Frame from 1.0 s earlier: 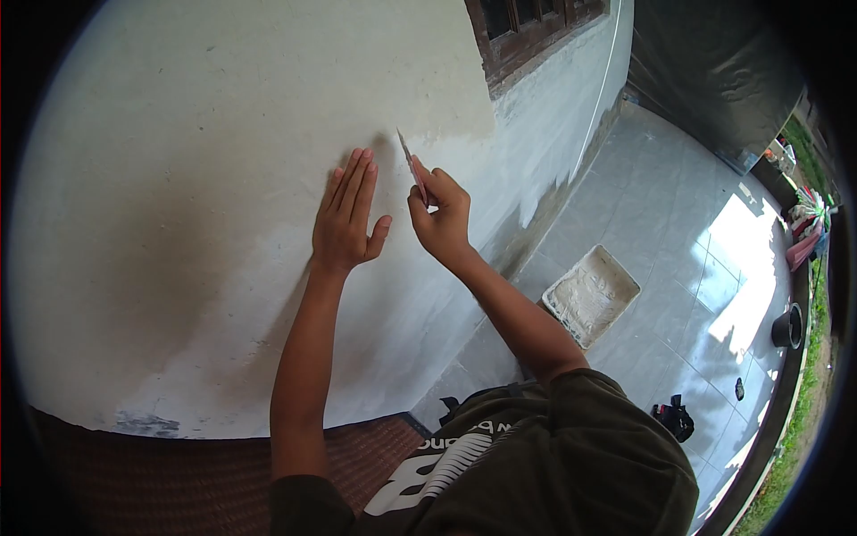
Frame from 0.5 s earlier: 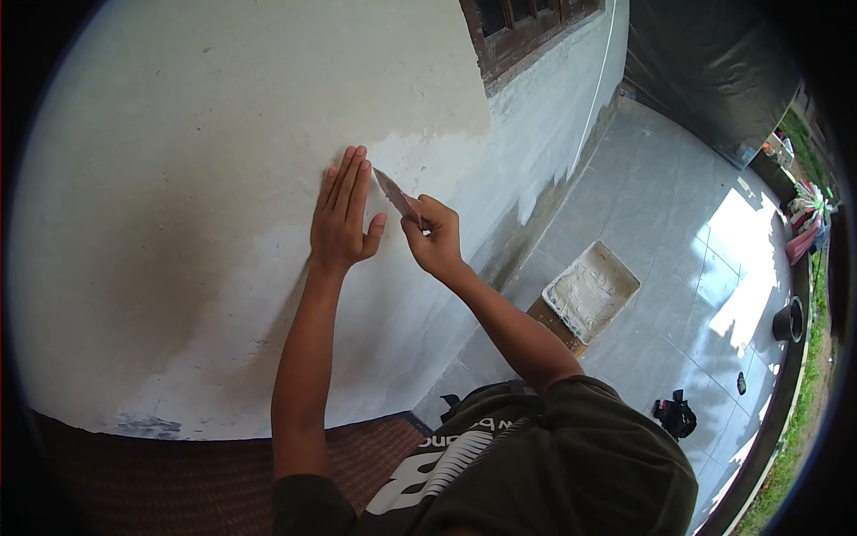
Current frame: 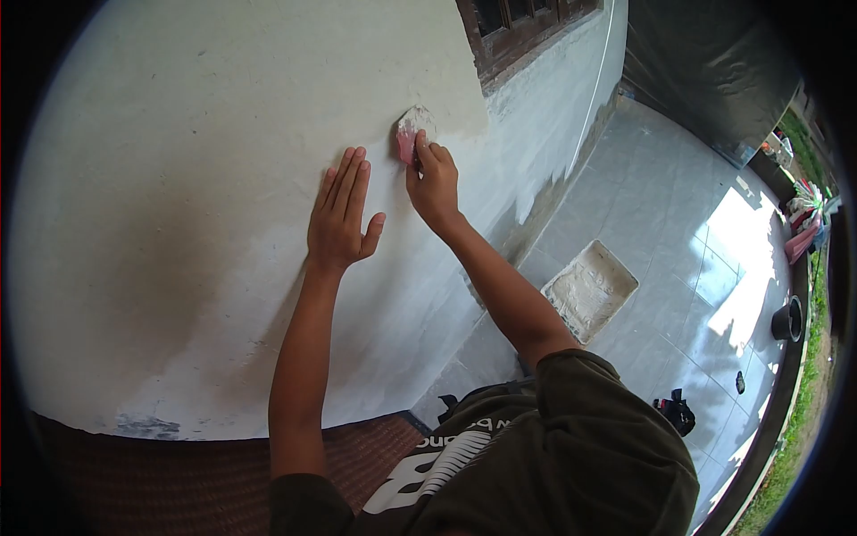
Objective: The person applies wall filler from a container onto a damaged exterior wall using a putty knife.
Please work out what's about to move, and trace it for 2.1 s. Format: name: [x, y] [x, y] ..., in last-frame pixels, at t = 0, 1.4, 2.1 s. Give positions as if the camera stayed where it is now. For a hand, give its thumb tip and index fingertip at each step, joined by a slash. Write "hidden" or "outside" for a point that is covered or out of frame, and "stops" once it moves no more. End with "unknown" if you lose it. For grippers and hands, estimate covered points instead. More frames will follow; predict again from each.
putty knife with pink handle: [410, 135] [393, 203] [403, 207]
right hand: [415, 161]/[418, 129] [398, 233]/[394, 197] [407, 234]/[398, 197]

